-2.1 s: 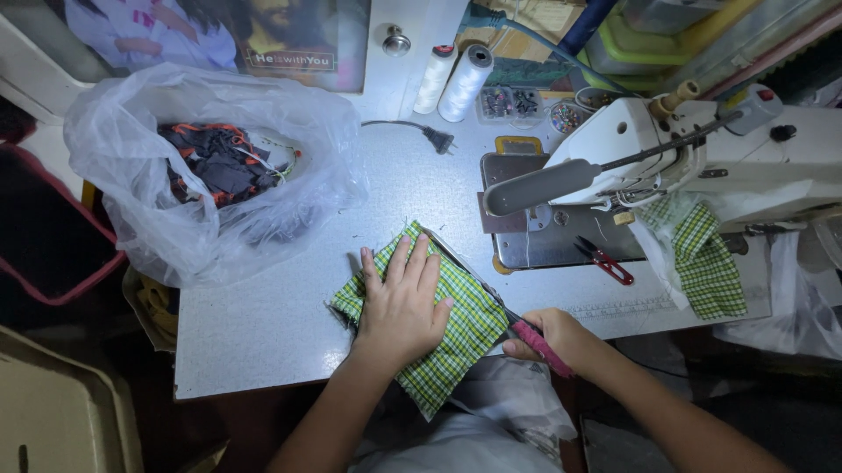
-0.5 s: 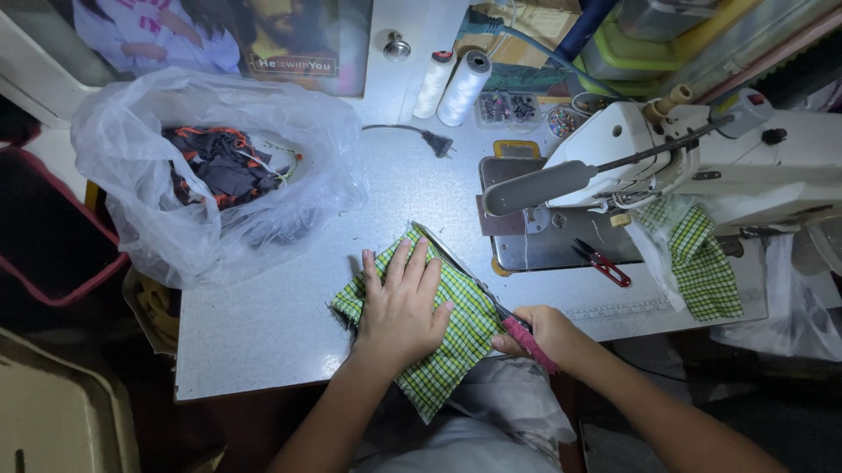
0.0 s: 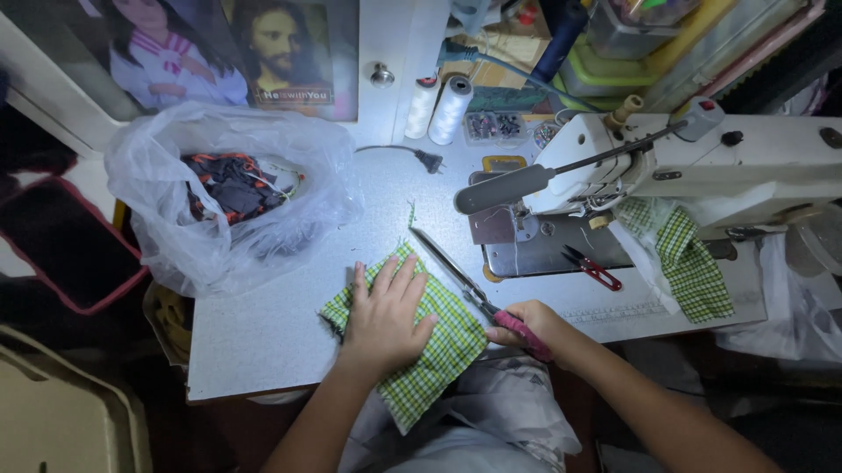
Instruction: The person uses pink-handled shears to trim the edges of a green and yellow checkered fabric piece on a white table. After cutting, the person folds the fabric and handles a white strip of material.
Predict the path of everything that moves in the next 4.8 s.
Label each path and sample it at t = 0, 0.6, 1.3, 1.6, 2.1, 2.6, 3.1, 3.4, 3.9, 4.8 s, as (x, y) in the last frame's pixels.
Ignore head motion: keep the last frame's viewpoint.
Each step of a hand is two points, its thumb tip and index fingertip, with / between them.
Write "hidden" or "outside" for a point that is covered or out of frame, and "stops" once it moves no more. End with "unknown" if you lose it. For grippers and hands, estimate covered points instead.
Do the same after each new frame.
pink-handled shears: (484, 304) (533, 322) (577, 353) (577, 368) (559, 372) (554, 376) (563, 387) (559, 389) (579, 391) (571, 384)
green checkered fabric square: (410, 336) (404, 319) stops
left hand: (434, 315)/(422, 275) (460, 273)/(421, 222) (482, 318)/(487, 314) (464, 285)/(477, 281) (267, 163)/(273, 161) (413, 257)/(382, 232) (509, 233)/(462, 188) (528, 267)/(495, 209) (581, 380)/(600, 346) (460, 327)/(472, 328)
right hand: (486, 335)/(512, 343) (545, 368)/(556, 369) (587, 403)/(585, 402) (589, 415)/(580, 413) (562, 417)/(568, 416) (553, 427)/(563, 420) (563, 441)/(571, 433) (556, 440)/(566, 429) (595, 456)/(592, 449) (574, 443)/(575, 435)

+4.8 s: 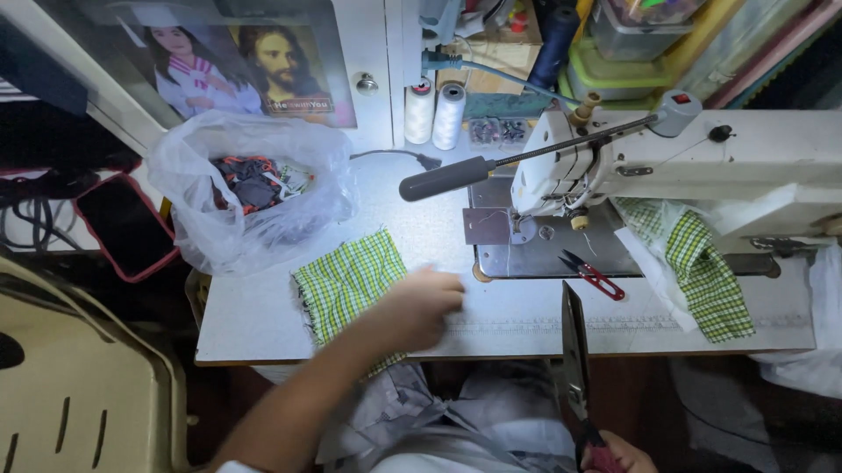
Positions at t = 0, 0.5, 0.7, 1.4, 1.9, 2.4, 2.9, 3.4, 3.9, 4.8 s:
pink-handled shears: (579, 401) (549, 393) (549, 398) (522, 393) (512, 362) (527, 357) (540, 393) (526, 406) (527, 405) (516, 392)
green checkered fabric square: (353, 292) (401, 267) (409, 255) (399, 263) (401, 262) (401, 265) (400, 258) (400, 254) (393, 252) (393, 246)
left hand: (435, 318)/(446, 321) (392, 268)/(394, 249) (405, 256)/(400, 239) (438, 288)/(436, 248) (445, 292)/(439, 249) (454, 287)/(443, 250) (448, 289)/(446, 276) (449, 311)/(450, 280) (451, 318)/(450, 279) (450, 317)/(450, 280)
right hand: (578, 464)/(579, 455) (547, 455)/(568, 454) (549, 455)/(565, 459) (522, 450)/(543, 446) (514, 409)/(546, 412) (529, 407)/(572, 400) (548, 456)/(560, 453) (531, 457)/(537, 465) (550, 447)/(537, 463) (524, 435)/(525, 436)

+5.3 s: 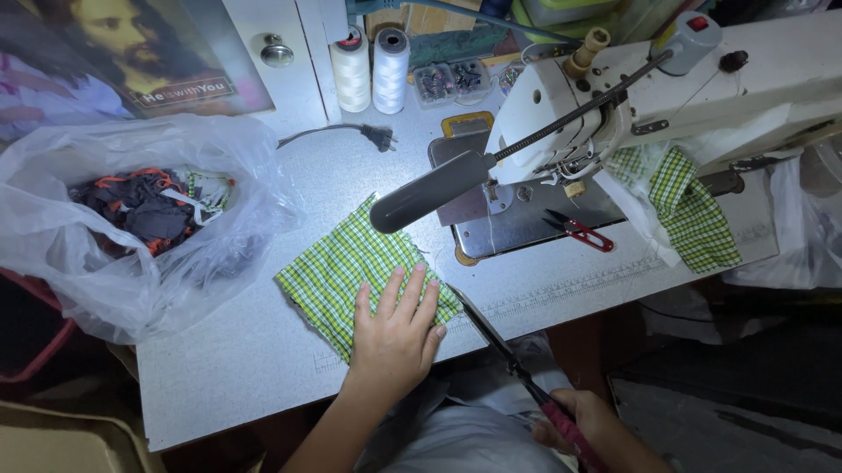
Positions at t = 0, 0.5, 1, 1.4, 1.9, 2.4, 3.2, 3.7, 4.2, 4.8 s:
pink-handled shears: (522, 374) (520, 370) (513, 366) (513, 365) (513, 365) (500, 353) (499, 350) (488, 343) (481, 338) (481, 339)
green checkered fabric square: (366, 284) (364, 285) (365, 288) (364, 288) (364, 289) (363, 290) (371, 305) (373, 308) (372, 307) (376, 313)
left hand: (443, 327)/(435, 284) (443, 328)/(434, 286) (444, 336)/(434, 291) (443, 336)/(433, 290) (443, 336)/(433, 292) (444, 338)/(432, 293) (411, 259)/(373, 219) (409, 257)/(367, 207) (407, 256)/(365, 205) (395, 250)/(364, 226)
right hand: (526, 429)/(546, 431) (533, 426)/(548, 423) (526, 420)/(538, 419) (520, 422)/(549, 422) (519, 423)/(543, 421) (504, 402)/(528, 407) (502, 401)/(540, 404) (494, 385)/(519, 393) (482, 380)/(515, 387) (480, 388)/(511, 389)

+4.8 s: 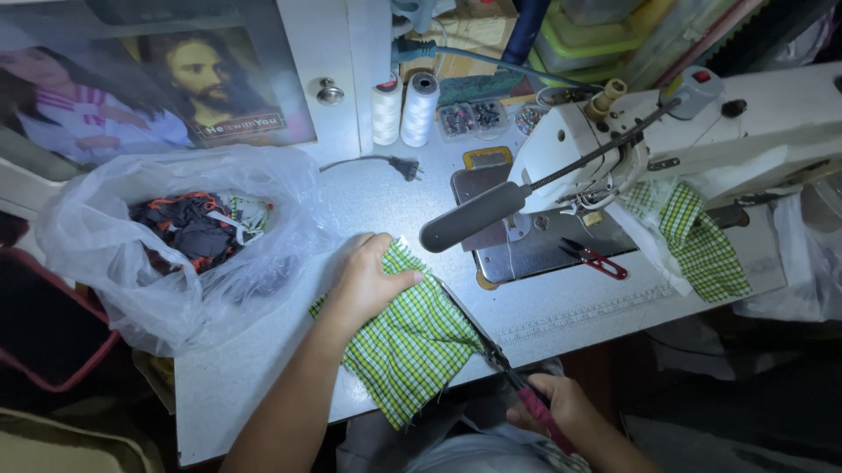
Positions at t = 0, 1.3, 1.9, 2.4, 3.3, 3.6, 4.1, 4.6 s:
pink-handled shears: (501, 364) (505, 337) (507, 335) (512, 335) (551, 361) (555, 364) (544, 351) (544, 349)
green checkered fabric square: (401, 335) (412, 345) (413, 349) (416, 351) (411, 343) (412, 351) (412, 358) (412, 359)
left hand: (422, 275)/(392, 251) (414, 287)/(413, 253) (413, 289)/(415, 254) (416, 286)/(415, 252) (406, 277)/(403, 244) (412, 283)/(411, 250) (420, 295)/(421, 260) (420, 292)/(420, 259)
right hand: (502, 412)/(531, 415) (510, 404)/(550, 390) (508, 404)/(557, 385) (513, 397)/(567, 389) (566, 419)/(581, 411) (579, 425)/(601, 416) (564, 411)/(589, 400) (570, 415)/(584, 397)

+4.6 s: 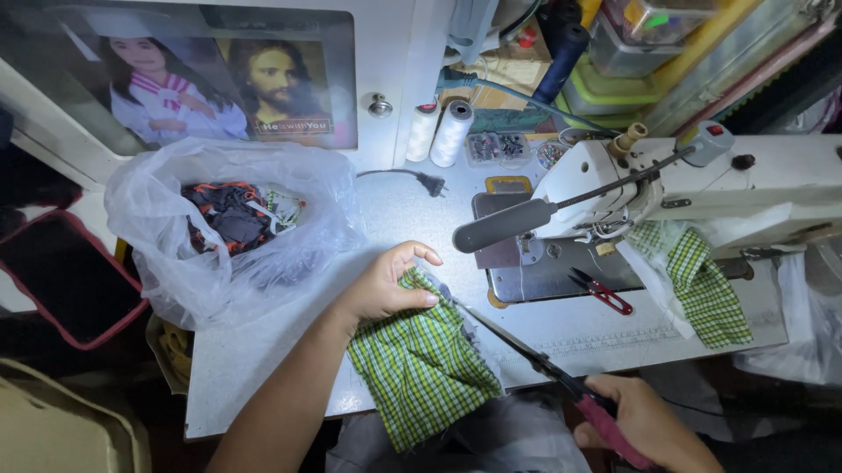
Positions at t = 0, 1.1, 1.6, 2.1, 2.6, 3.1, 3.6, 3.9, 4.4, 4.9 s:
pink-handled shears: (547, 368) (550, 379) (544, 380) (530, 371) (507, 350) (511, 348) (509, 346) (502, 340) stops
left hand: (436, 296)/(439, 265) (431, 293)/(433, 261) (431, 297)/(434, 261) (436, 304)/(441, 265) (434, 301)/(440, 262) (435, 292)/(435, 259) (433, 287)/(432, 256) (426, 294)/(434, 249) (430, 295)/(437, 243) (432, 282)/(429, 271)
right hand: (567, 434)/(582, 419) (552, 445)/(575, 434) (555, 449)/(571, 436) (534, 442)/(543, 420) (500, 424)/(540, 407) (502, 417)/(550, 409) (503, 407)/(553, 404) (492, 405)/(546, 392) (487, 410)/(541, 396) (495, 396)/(547, 400)

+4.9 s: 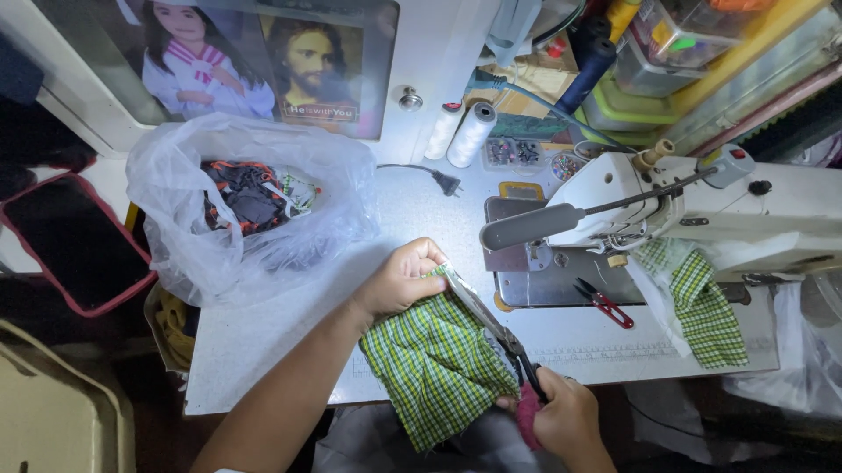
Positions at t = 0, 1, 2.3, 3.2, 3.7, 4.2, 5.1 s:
pink-handled shears: (508, 342) (499, 333) (502, 330) (497, 325) (504, 331) (597, 387) (778, 343)
green checkered fabric square: (434, 361) (428, 365) (432, 371) (426, 371) (416, 361) (384, 333) (384, 316)
left hand: (447, 282)/(445, 271) (449, 291)/(448, 283) (447, 293)/(449, 280) (446, 296)/(445, 283) (442, 287)/(439, 283) (403, 268)/(406, 259) (406, 327)/(381, 285)
right hand: (498, 400)/(550, 408) (515, 384)/(542, 393) (528, 381)/(547, 385) (492, 384)/(541, 376) (510, 386)/(537, 386) (568, 440)/(615, 452) (753, 365)/(776, 356)

